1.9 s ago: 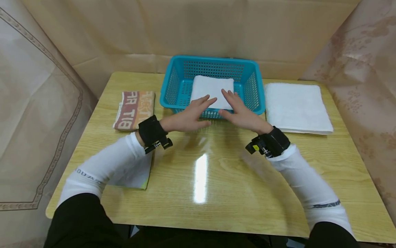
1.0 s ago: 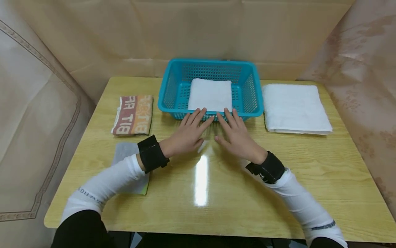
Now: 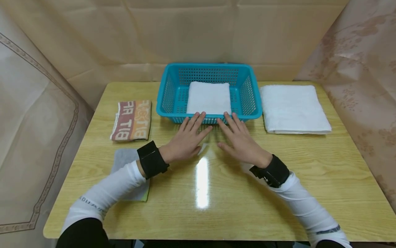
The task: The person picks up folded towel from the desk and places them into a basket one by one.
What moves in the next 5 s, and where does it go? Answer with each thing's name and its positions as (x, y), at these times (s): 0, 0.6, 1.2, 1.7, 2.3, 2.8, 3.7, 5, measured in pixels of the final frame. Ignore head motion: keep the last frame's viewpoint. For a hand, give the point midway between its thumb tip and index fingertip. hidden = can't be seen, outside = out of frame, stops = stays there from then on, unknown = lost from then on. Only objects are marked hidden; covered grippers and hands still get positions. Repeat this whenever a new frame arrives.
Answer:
right hand: (220, 131) (220, 135) (226, 131) (234, 130) (245, 125) (253, 116) (284, 114) (288, 114)

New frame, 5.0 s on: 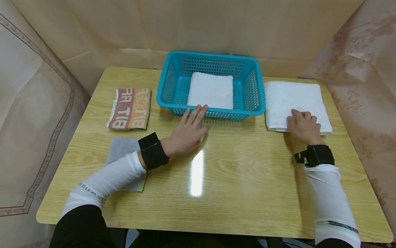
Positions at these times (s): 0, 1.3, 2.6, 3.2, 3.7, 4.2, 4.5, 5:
left hand: (204, 133) (204, 132) (203, 138) (203, 153) (204, 154) (205, 156) stops

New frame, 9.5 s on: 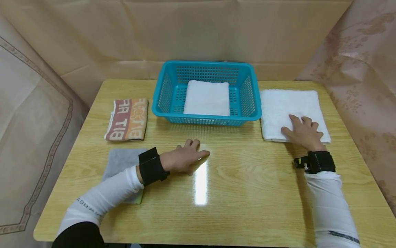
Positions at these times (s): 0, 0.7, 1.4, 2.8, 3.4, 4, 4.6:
large folded white towel: (294, 115) (294, 116) (293, 117) (292, 122) stops
right hand: (287, 121) (287, 122) (286, 123) (286, 128) (286, 130) unknown

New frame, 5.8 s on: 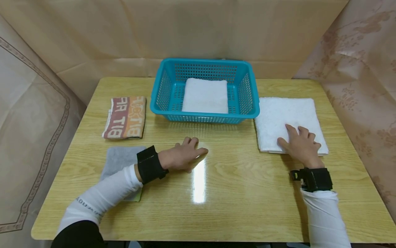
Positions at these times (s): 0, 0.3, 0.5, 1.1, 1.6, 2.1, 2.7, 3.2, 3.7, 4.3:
large folded white towel: (289, 125) (289, 125) (289, 126) (289, 127) (289, 127) (289, 128) (289, 130) (289, 132) (289, 134) (288, 136)

